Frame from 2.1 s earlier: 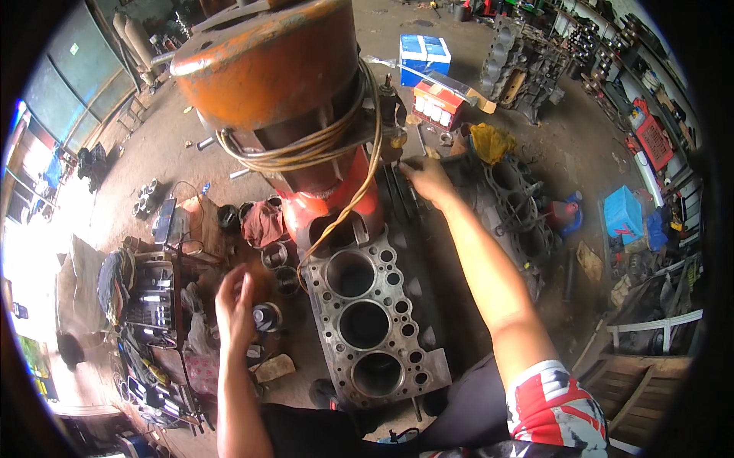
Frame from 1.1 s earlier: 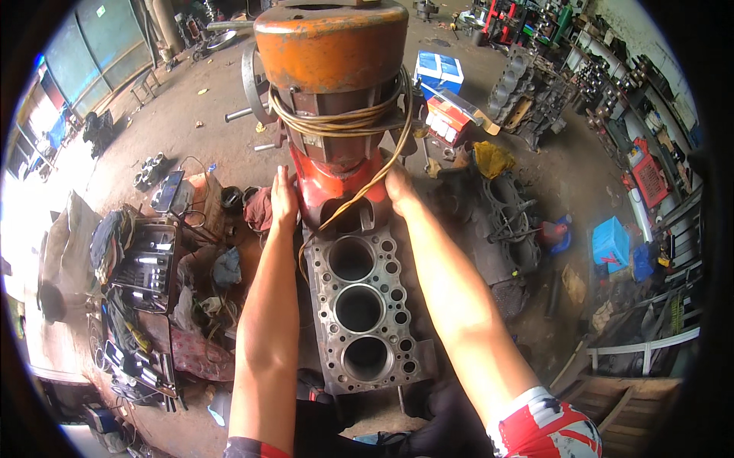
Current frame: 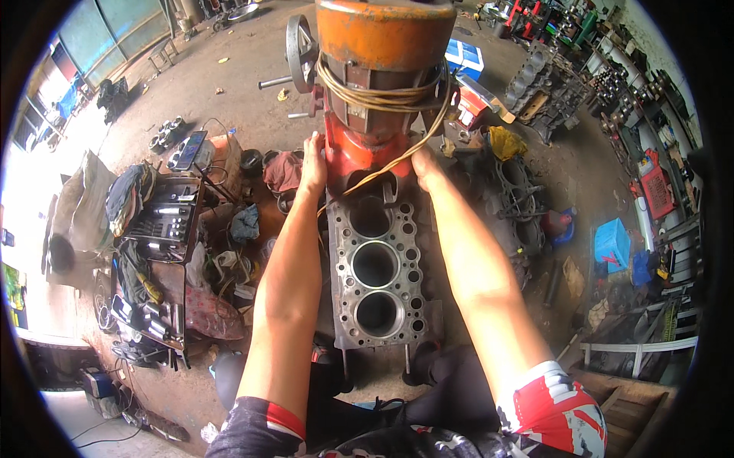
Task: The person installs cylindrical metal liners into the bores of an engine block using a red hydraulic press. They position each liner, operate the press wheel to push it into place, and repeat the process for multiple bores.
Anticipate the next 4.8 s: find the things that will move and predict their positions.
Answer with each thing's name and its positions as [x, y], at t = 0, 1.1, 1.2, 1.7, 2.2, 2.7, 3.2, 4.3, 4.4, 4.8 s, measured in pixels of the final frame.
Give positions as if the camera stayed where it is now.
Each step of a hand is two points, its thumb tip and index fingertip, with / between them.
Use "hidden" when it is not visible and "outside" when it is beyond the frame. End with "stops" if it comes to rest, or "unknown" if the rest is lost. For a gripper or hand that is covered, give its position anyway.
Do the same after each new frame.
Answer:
red press machine with orange motor housing: [369, 128] [372, 199] [371, 146] stops
left hand: [311, 136]/[325, 135] [301, 191]/[312, 186] [306, 215]/[299, 203] [279, 355]/[267, 341] [281, 340]/[271, 323] [353, 456]/[309, 445] [506, 415]/[462, 424] [529, 25]/[496, 37] [518, 16]/[487, 32] [377, 24]/[381, 39]
right hand: [410, 137]/[397, 133] [413, 208]/[412, 198] [453, 231]/[454, 208] [481, 346]/[488, 338] [466, 328]/[475, 322] [531, 411]/[535, 397] [618, 334]/[615, 339] [560, 141]/[554, 141] [552, 132]/[546, 132] [437, 18]/[440, 23]

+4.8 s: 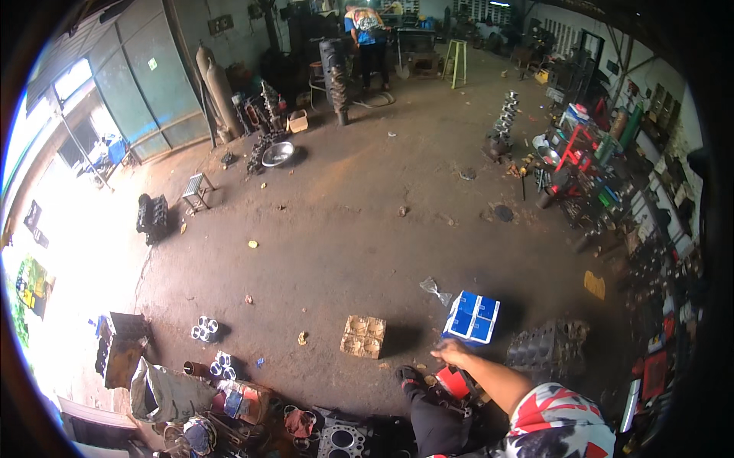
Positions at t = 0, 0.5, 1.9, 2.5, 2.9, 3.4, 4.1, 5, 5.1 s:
reddish cloth rag: [300, 423] [300, 423] [300, 423] [300, 423] [300, 423] [300, 423] [300, 423] [256, 433] [261, 434]
left hand: [346, 438]/[350, 440] [348, 434]/[348, 439] [361, 370]/[371, 371] [406, 351]/[413, 349] [437, 386]/[443, 386] [379, 390]/[385, 391] [381, 401]/[372, 412] [377, 456]/outside outside
right hand: [432, 360]/[436, 358] [380, 343]/[379, 333] [255, 290]/[258, 286] [276, 366]/[272, 365] [333, 346]/[328, 348] [313, 380]/[309, 379] [288, 412]/[287, 412] [240, 423]/[247, 434] [237, 422]/[247, 436]

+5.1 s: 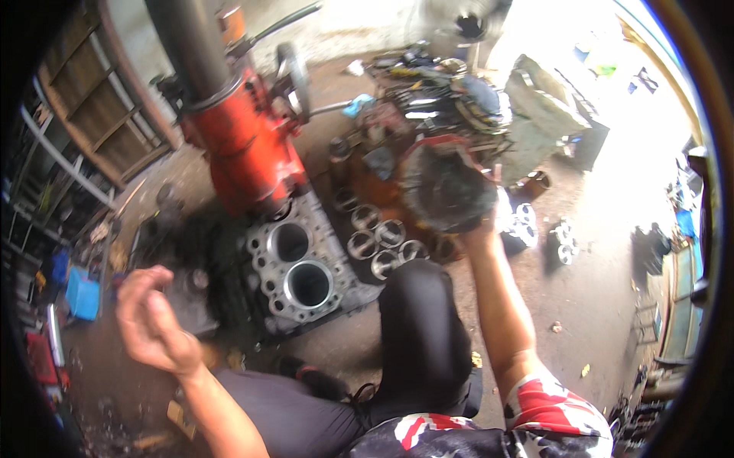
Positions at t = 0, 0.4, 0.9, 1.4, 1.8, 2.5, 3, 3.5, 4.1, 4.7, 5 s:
reddish cloth rag: [445, 181] [367, 197] [314, 250] [247, 275] [336, 251] [287, 269] [336, 294] [283, 286] [332, 293] [327, 334] [328, 241]
left hand: [154, 298]/[150, 279] [134, 256]/[139, 247] [134, 257]/[146, 250] [155, 236]/[169, 230] [147, 241]/[161, 237] [168, 229]/[183, 226] [165, 230]/[178, 224] [176, 219]/[190, 216] [208, 212]/[218, 214] [228, 217]/[231, 217] [216, 218]/[220, 219]
right hand: [496, 167]/[459, 155] [370, 231]/[374, 199] [293, 275]/[295, 251] [240, 295]/[234, 285] [349, 261]/[334, 261] [295, 279]/[285, 266] [329, 314]/[327, 305] [285, 310]/[278, 290] [343, 326]/[336, 308] [334, 352]/[326, 338] [332, 261]/[327, 252]

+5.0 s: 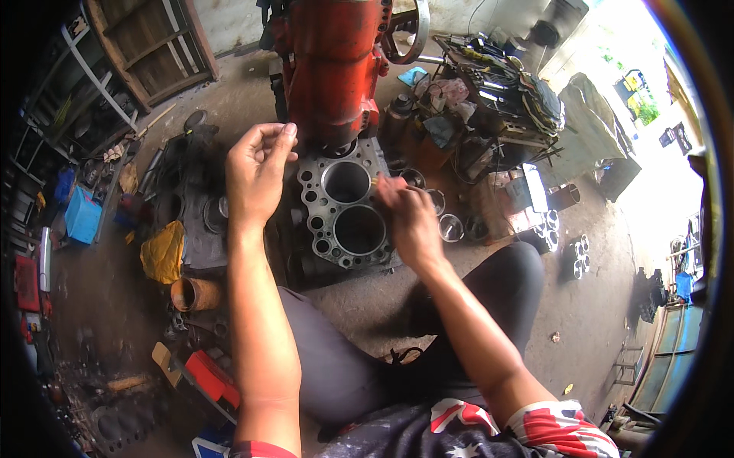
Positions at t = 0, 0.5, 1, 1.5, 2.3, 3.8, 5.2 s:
reddish cloth rag: [390, 189] [361, 267] [385, 328] [358, 226] hidden hidden hidden
cylindrical metal piston: [406, 206] [406, 206] [406, 206] [406, 206] [406, 206] [406, 206] [420, 164]
left hand: [292, 127]/[292, 132] [261, 138]/[265, 141] [293, 140]/[292, 143] [303, 137]/[302, 140] [268, 142]/[275, 146] [364, 207]/[361, 209] [378, 212]/[373, 161]
right hand: [392, 209]/[388, 199] [378, 266]/[380, 264] [396, 323]/[392, 322] [369, 242]/[354, 239] [369, 248]/[367, 249] [428, 198]/[430, 195] [431, 168]/[432, 174]

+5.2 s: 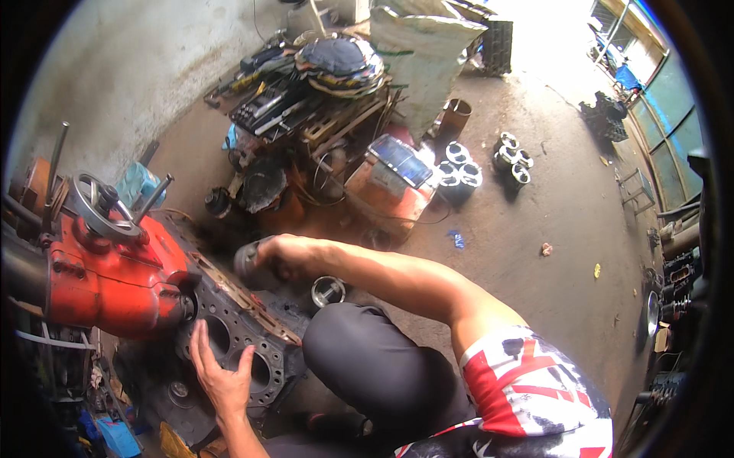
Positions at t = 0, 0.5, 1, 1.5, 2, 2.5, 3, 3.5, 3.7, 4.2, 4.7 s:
cylindrical metal piston: [255, 262] [216, 377] [226, 389] [250, 378] hidden hidden hidden hidden hidden hidden [259, 357]
left hand: [245, 351]/[202, 324] [247, 375]/[169, 357] [227, 422]/[189, 348] [210, 375]/[193, 348] [260, 384]/[204, 346] [268, 381]/[219, 345] [272, 377]/[225, 344] [211, 385]/[187, 364] [162, 386]/[145, 375] [148, 366]/[135, 359] [153, 365]/[140, 356]
right hand: [259, 267]/[266, 271] [232, 369]/[229, 367] [237, 382]/[237, 378] [257, 376]/[259, 373] [263, 364]/[261, 361] [277, 361]/[270, 358] [283, 353]/[281, 351] [285, 356]/[284, 351] [286, 358]/[285, 352] [289, 358]/[290, 348] [270, 353]/[274, 343]

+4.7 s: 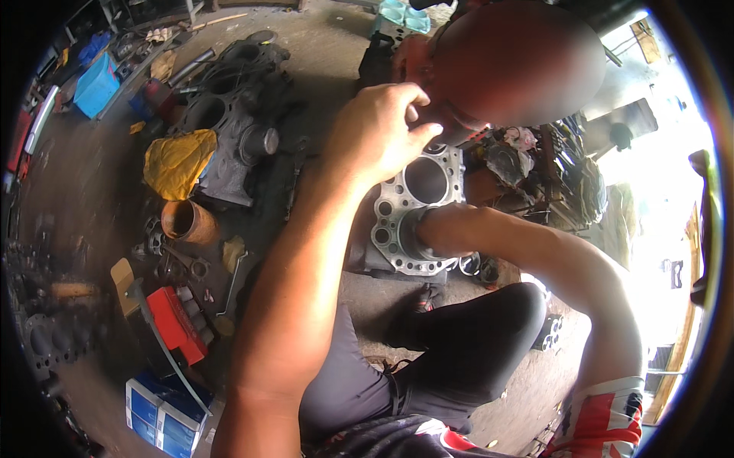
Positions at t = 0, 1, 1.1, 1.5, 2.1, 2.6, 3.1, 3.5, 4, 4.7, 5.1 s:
cylindrical metal piston: [417, 234] [421, 232] [421, 232] [423, 232] [418, 233] [414, 234] [486, 219] [481, 211] [426, 227] stops
left hand: [432, 130]/[420, 105] [405, 113]/[409, 95] [404, 113]/[406, 94] [409, 118]/[402, 96] [424, 119]/[415, 99] [398, 115]/[399, 98] [420, 119]/[401, 115] [428, 147]/[413, 144] [413, 167]/[412, 159] [427, 232]/[402, 209] [438, 229]/[421, 201]
right hand: [439, 245]/[437, 242] [415, 251]/[414, 250] [415, 250]/[414, 249] [447, 245]/[450, 243] [423, 250]/[425, 248] [438, 247]/[436, 245] [509, 232]/[494, 224] [494, 221]/[491, 215] [429, 234]/[429, 232] [453, 233]/[451, 234] [444, 238]/[442, 237]

